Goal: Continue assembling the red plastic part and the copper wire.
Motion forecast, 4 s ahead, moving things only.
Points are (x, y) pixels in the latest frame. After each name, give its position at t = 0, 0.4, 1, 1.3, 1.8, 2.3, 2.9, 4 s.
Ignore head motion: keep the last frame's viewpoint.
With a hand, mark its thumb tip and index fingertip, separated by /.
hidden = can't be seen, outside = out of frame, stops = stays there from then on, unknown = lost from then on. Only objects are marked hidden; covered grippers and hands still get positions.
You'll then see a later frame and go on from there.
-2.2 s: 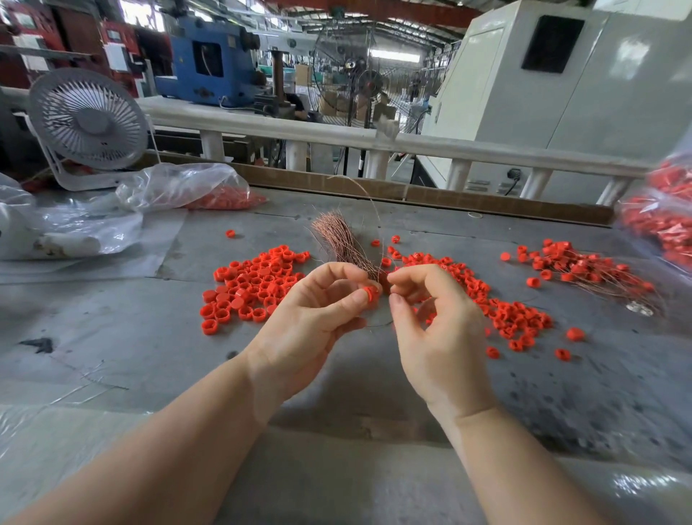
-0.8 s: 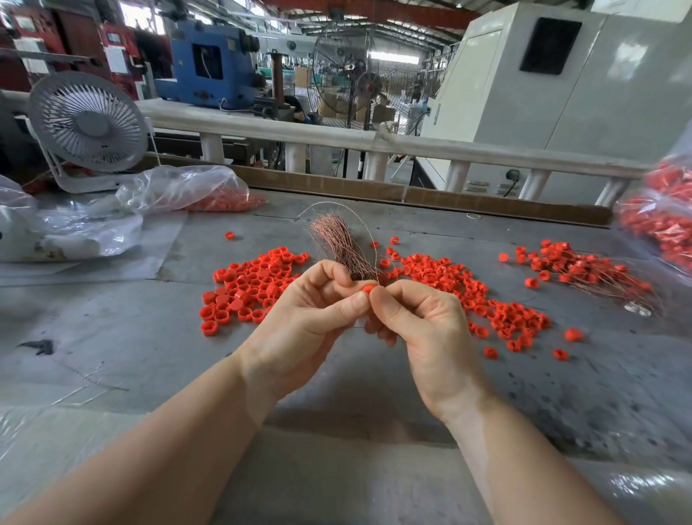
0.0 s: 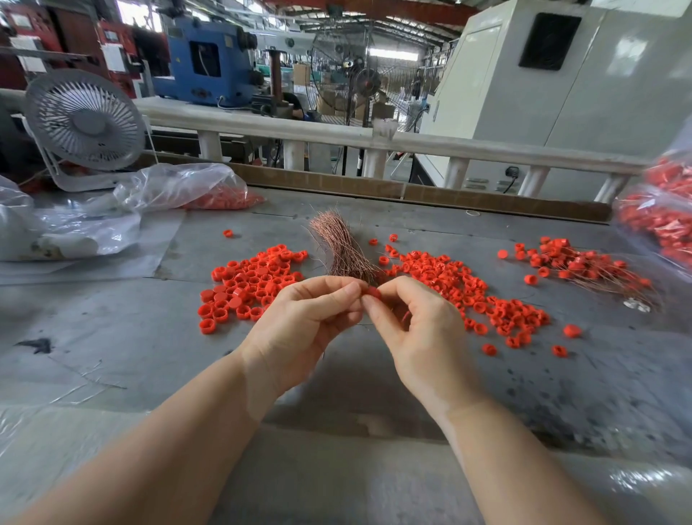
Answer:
thin copper wire: (324, 266) (296, 259) (286, 244) (280, 236) (270, 221) (299, 212) (277, 220) (254, 223)
left hand: (358, 295)/(370, 291) (361, 304)/(375, 285) (364, 305)/(376, 292) (367, 312)/(384, 289) (385, 325)/(380, 295) (368, 305)/(376, 293) (372, 300)/(372, 289) (377, 307)/(383, 296)
right hand: (365, 295)/(370, 308) (366, 291)/(369, 291) (365, 294)/(367, 298) (370, 288)/(373, 297) (370, 296)/(367, 309) (377, 292)/(365, 307) (377, 283)/(371, 301) (365, 285)/(347, 302)

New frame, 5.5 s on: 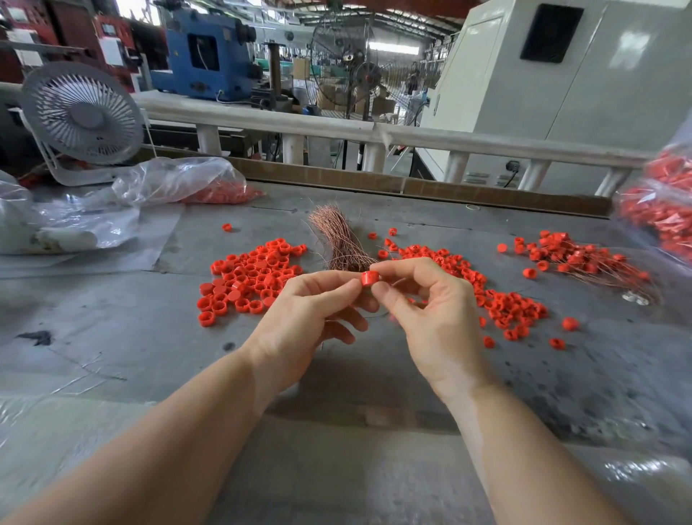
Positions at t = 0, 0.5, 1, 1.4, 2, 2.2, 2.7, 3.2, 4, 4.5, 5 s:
red plastic seal cap: (370, 278) (373, 278) (379, 284) (385, 287) (382, 290) (386, 279) (389, 285) (385, 281) (377, 275) hidden hidden
thin copper wire: (394, 285) (390, 302) (366, 294) (378, 303) (376, 303) (379, 295) hidden hidden hidden hidden hidden
left hand: (359, 286)/(383, 291) (366, 290)/(378, 284) (364, 291)/(382, 286) (384, 303)/(382, 297) (374, 297)/(379, 301) (378, 284)/(381, 299) (386, 276)/(388, 302) (380, 283)/(388, 310) (387, 279)/(395, 274) (383, 283)/(398, 285) (389, 281)/(396, 292)
right hand: (370, 281)/(368, 268) (365, 285)/(365, 269) (364, 284)/(373, 282) (376, 290)/(371, 278) (376, 290)/(368, 284) (380, 276)/(374, 272) (383, 282)/(377, 283) (388, 290)/(389, 299) (393, 276)/(384, 273) (367, 281)/(367, 270) (376, 269)/(369, 280)

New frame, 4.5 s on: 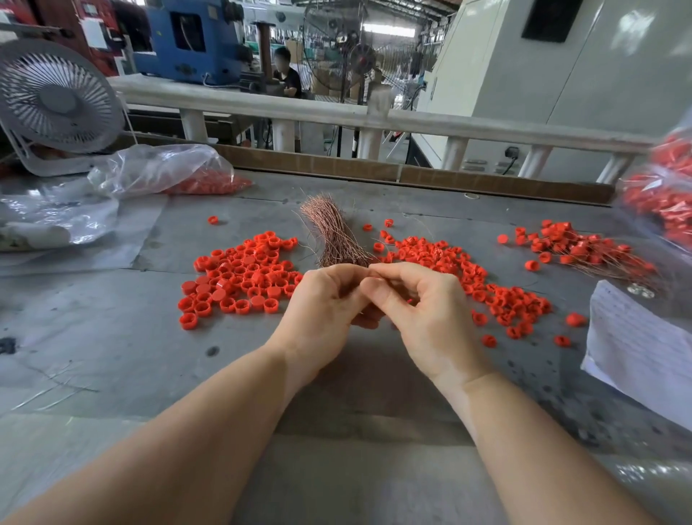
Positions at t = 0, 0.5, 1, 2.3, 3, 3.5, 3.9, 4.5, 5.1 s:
red plastic seal cap: hidden hidden hidden hidden (419, 213) (470, 238) (510, 257) (570, 286) (570, 286)
thin copper wire: hidden hidden hidden (379, 271) (438, 238) hidden hidden hidden hidden
left hand: (378, 280)/(394, 283) (384, 278)/(392, 290) (386, 279)/(391, 293) (375, 270)/(386, 285) (349, 252)/(362, 268) (353, 256)/(363, 270) (342, 268)/(351, 272) (335, 283)/(341, 268) (326, 275)/(334, 270)
right hand: (360, 279)/(360, 267) (370, 266)/(362, 278) (374, 268)/(359, 275) (383, 271)/(374, 268) (455, 249)/(448, 246) (543, 266)/(549, 247) (508, 272)/(533, 267) (409, 289)/(400, 279) (406, 292)/(396, 290)

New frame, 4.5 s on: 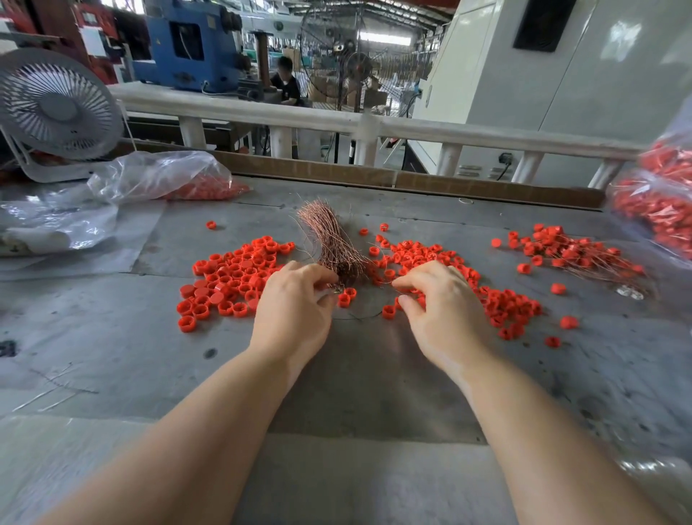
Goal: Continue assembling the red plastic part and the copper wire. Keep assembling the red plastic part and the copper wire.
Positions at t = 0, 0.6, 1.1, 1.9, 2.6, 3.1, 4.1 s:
red plastic seal cap: hidden hidden (331, 305) (328, 287) (331, 272) (332, 271) (353, 276)
thin copper wire: (362, 318) (362, 318) (362, 318) (362, 318) (357, 319) (362, 313) (392, 266)
left hand: (330, 286)/(336, 271) (321, 278)/(330, 274) (325, 272)/(330, 268) (334, 291)/(336, 275) (337, 274)/(344, 263) (337, 273)/(343, 260) (359, 284)/(369, 276)
right hand: (403, 292)/(394, 282) (400, 295)/(390, 293) (399, 297)/(390, 294) (372, 309)/(364, 296) (360, 316)/(362, 314) (369, 309)/(368, 308) (418, 257)/(409, 256)

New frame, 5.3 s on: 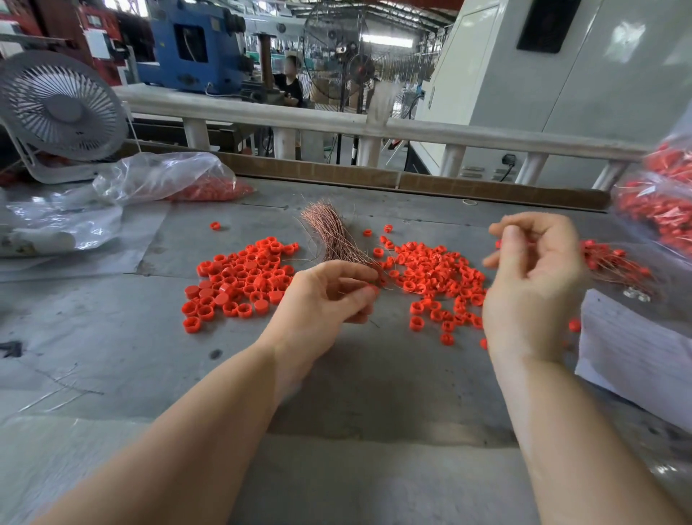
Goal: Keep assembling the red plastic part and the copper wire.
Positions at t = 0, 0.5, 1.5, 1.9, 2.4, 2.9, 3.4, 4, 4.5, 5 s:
red plastic seal cap: (375, 286) (373, 275) (372, 272) (374, 272) (370, 273) (374, 273) (377, 274) stops
left hand: (370, 292)/(379, 280) (368, 284)/(381, 265) (365, 284)/(377, 264) (366, 286)/(381, 262) (364, 284)/(376, 265) (367, 286)/(378, 267) (370, 288)/(378, 267) (370, 285)/(386, 269) stops
right hand: (510, 228)/(501, 224) (405, 271)/(396, 269) (401, 273)/(392, 271) (401, 273)/(391, 272) (397, 273)/(387, 272) (396, 279)/(385, 279) (395, 280)/(385, 283) (396, 281)/(387, 285) (397, 279)/(387, 282) (390, 278)/(387, 281)

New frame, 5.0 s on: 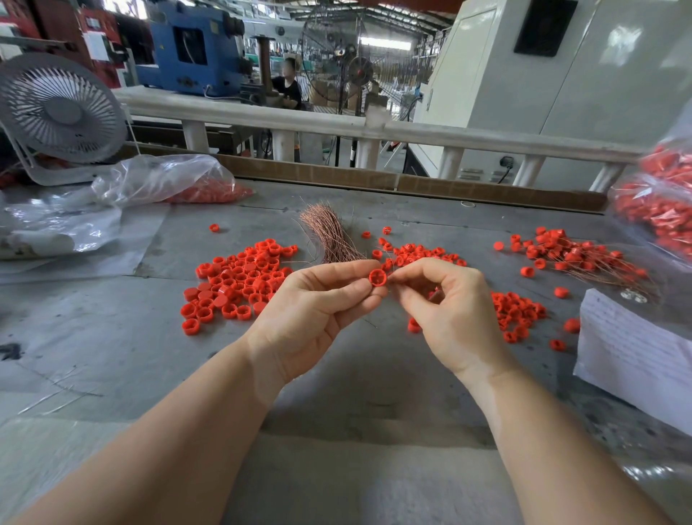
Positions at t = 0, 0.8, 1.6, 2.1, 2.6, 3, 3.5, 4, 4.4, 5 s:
thin copper wire: (389, 280) (390, 281) (393, 296) (393, 320) (367, 316) (365, 321) (365, 328) (365, 330) (362, 332) (357, 333)
small red plastic insert: hidden hidden hidden hidden hidden hidden hidden (400, 278) (386, 268) (381, 271)
right hand: (387, 281)/(384, 283) (380, 284)/(378, 281) (386, 280)/(381, 274) (372, 290)/(381, 294) (435, 273)/(435, 274) (444, 294)/(435, 295) (414, 313)/(419, 320) (398, 273)/(398, 273) (384, 273)/(385, 266) (379, 281)/(379, 271)

